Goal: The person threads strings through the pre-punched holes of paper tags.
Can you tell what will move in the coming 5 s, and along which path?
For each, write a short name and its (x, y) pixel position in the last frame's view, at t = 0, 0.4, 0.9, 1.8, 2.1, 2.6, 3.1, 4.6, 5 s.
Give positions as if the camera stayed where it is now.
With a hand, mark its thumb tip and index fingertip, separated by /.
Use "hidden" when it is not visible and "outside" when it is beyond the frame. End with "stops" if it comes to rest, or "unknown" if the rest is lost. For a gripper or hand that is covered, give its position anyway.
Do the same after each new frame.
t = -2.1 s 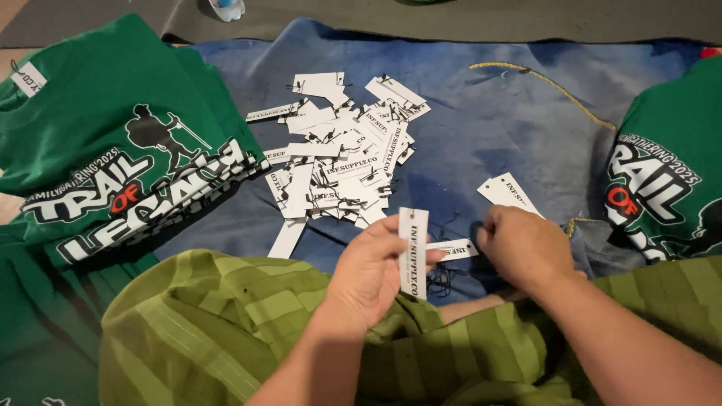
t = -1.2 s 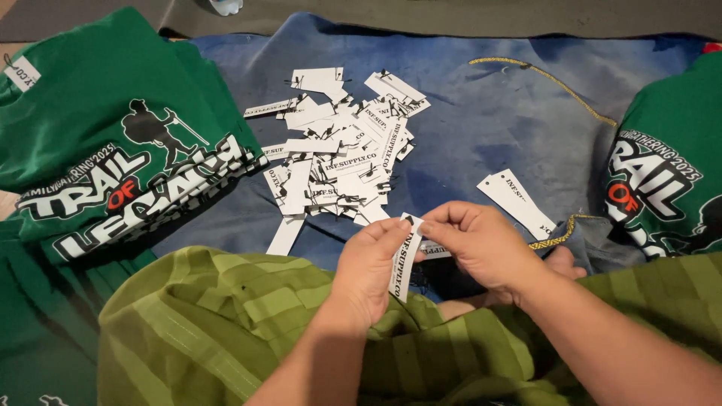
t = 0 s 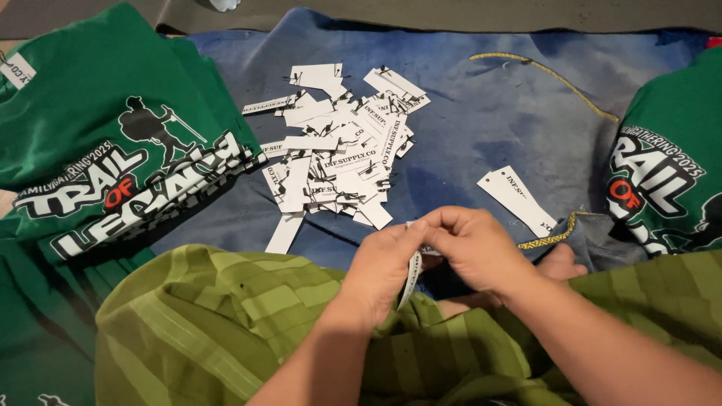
white paper tag: (412, 271) (405, 265) (405, 265) (409, 267) (407, 264) (407, 265) (406, 272) (409, 272) (404, 287)
left hand: (422, 221)/(433, 235) (401, 226)/(410, 224) (406, 220)/(407, 217) (403, 219)/(414, 226) (392, 215)/(402, 222) (396, 215)/(402, 221) (418, 218)/(419, 224) (408, 228)/(418, 233) (420, 230)/(435, 243)
right hand: (417, 229)/(415, 234) (429, 243)/(427, 247) (422, 236)/(417, 234) (426, 236)/(425, 238) (423, 237)/(421, 241) (423, 235)/(416, 238) (412, 237)/(408, 242) (431, 240)/(428, 244) (427, 236)/(425, 249)

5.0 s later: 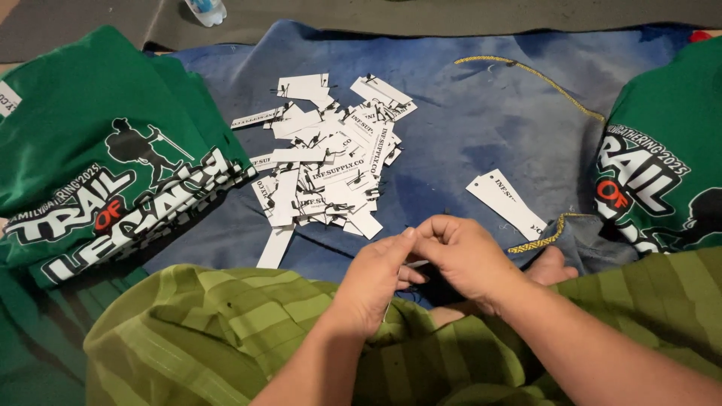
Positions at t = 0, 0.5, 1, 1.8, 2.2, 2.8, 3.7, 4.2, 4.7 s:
white paper tag: (394, 293) (396, 270) (398, 283) (400, 272) (404, 278) (402, 296) (405, 288) (404, 283) (401, 280)
left hand: (408, 235)/(424, 247) (386, 228)/(402, 238) (396, 231)/(421, 252) (410, 234)/(414, 240) (416, 243)/(421, 239) (409, 246)/(420, 254) (403, 247)/(416, 254) (400, 245)/(416, 252) (392, 237)/(406, 247)
right hand: (415, 241)/(413, 253) (418, 240)/(417, 249) (407, 247)/(415, 261) (415, 234)/(420, 243) (428, 233)/(433, 248) (410, 233)/(428, 249) (405, 239)/(415, 258) (411, 239)/(407, 241) (414, 243)/(412, 241)

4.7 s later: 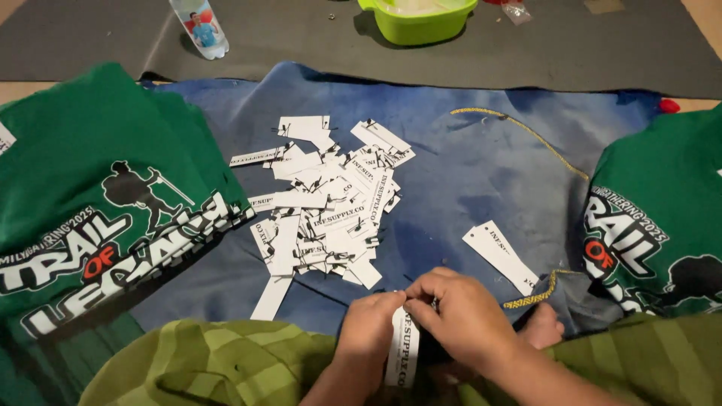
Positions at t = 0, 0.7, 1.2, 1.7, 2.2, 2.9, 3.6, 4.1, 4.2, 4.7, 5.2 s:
white paper tag: (403, 344) (410, 326) (412, 306) (378, 259) stops
white paper tag: (505, 255) (505, 255) (506, 242) (505, 261) (401, 293) (399, 313) (402, 316) (400, 316) (403, 317) (390, 317) (407, 327)
white paper tag: (434, 308) (434, 308) (434, 308) (434, 308) (436, 307) (442, 304) (455, 282) (472, 273) stops
short black string: hidden hidden (400, 273) (357, 234) stops
left hand: (395, 297)/(408, 306) (393, 297)/(405, 308) (394, 283)/(402, 289) (353, 259)/(341, 244) (412, 275)/(426, 275) (410, 317)/(408, 301) (410, 317)/(412, 312) (412, 318)/(414, 310) (413, 326)/(421, 298) (405, 304)/(413, 307) (408, 337)/(415, 342)
right hand: (417, 308)/(414, 304) (413, 290)/(415, 294) (454, 261)/(459, 250) (508, 273)/(508, 240) (427, 301)/(405, 287) (460, 311)/(459, 315) (464, 284)/(461, 283) (479, 296)/(478, 287) (456, 312)/(456, 308) (490, 260)/(480, 258) (410, 326)/(409, 291)

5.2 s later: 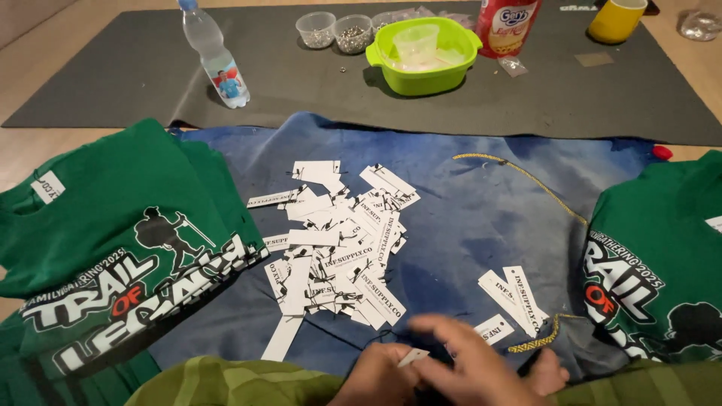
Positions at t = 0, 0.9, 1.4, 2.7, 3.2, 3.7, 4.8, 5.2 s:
white paper tag: (412, 359) (427, 370) (436, 378) hidden (402, 367) (405, 370) stops
left hand: (414, 371)/(420, 377) (404, 334)/(417, 342) (417, 349)/(435, 346) (402, 338)/(409, 342) (401, 347)/(410, 333) (407, 345)/(413, 333) (401, 346)/(413, 341) (420, 346)/(430, 354)
right hand: (416, 362)/(415, 326) (428, 347)/(424, 351) (435, 349)/(441, 353) (429, 350)/(423, 349) (437, 352)/(449, 365) (427, 355)/(436, 369) (430, 346)/(428, 356) (424, 349)/(424, 361)

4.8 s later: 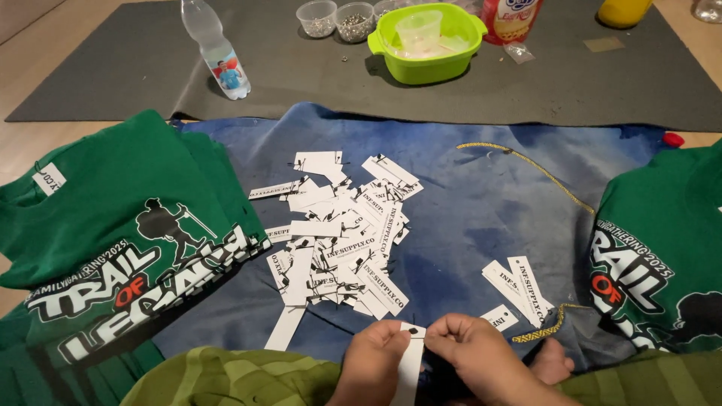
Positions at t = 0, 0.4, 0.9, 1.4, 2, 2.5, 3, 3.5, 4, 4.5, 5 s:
white paper tag: (410, 365) (408, 365) (405, 364) (407, 362) (400, 362) (399, 365) (398, 372) (399, 367) (396, 375) (404, 367) (397, 318)
short black string: (415, 332) (414, 332) (415, 333) (416, 327) (408, 325) (409, 327) (409, 331) (409, 335) (408, 324) (407, 313) (406, 301)
left hand: (402, 339)/(415, 334) (421, 339)/(431, 347) (404, 332)/(413, 332) (404, 329)/(416, 332) (395, 322)/(406, 319) (395, 321)/(411, 332) (390, 323)/(412, 331) (405, 338)/(415, 334) (397, 332)/(415, 329) (398, 322)/(407, 320) (397, 330)/(399, 319)
right hand: (431, 339)/(430, 349) (425, 342)/(425, 353) (427, 339)/(425, 346) (430, 336)/(431, 347) (422, 334)/(419, 339) (421, 335)/(424, 346) (407, 339)/(402, 354) (421, 335)/(420, 348) (410, 334)/(390, 326) (418, 333)/(414, 332) (436, 307)/(431, 301)

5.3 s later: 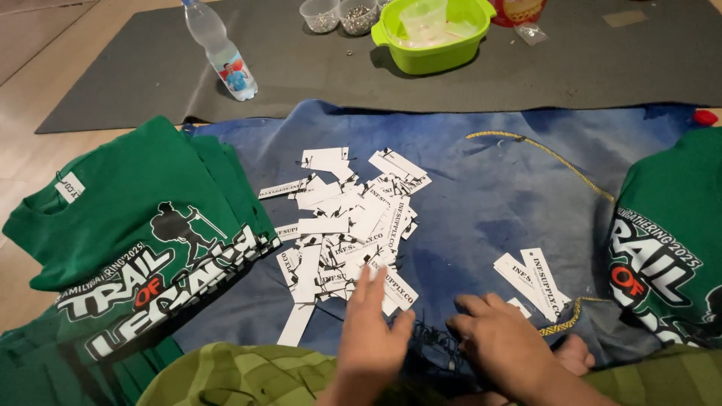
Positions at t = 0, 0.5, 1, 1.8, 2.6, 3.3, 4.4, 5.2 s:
white paper tag: (517, 308) (517, 308) (517, 308) (517, 308) (517, 308) (517, 308) (513, 323) (437, 382)
left hand: (406, 318)/(384, 270) (414, 353)/(420, 350) (418, 342)/(429, 335) (429, 341)/(425, 344) (422, 347)/(421, 348) (438, 351)/(435, 352) (455, 328)/(461, 319) (425, 330)/(438, 332)
right hand: (468, 348)/(453, 326) (465, 332)/(464, 327) (470, 316)/(466, 307) (538, 282)/(532, 281) (484, 322)/(481, 329) (453, 350)/(456, 356) (523, 283)/(514, 270) (464, 325)/(454, 323)

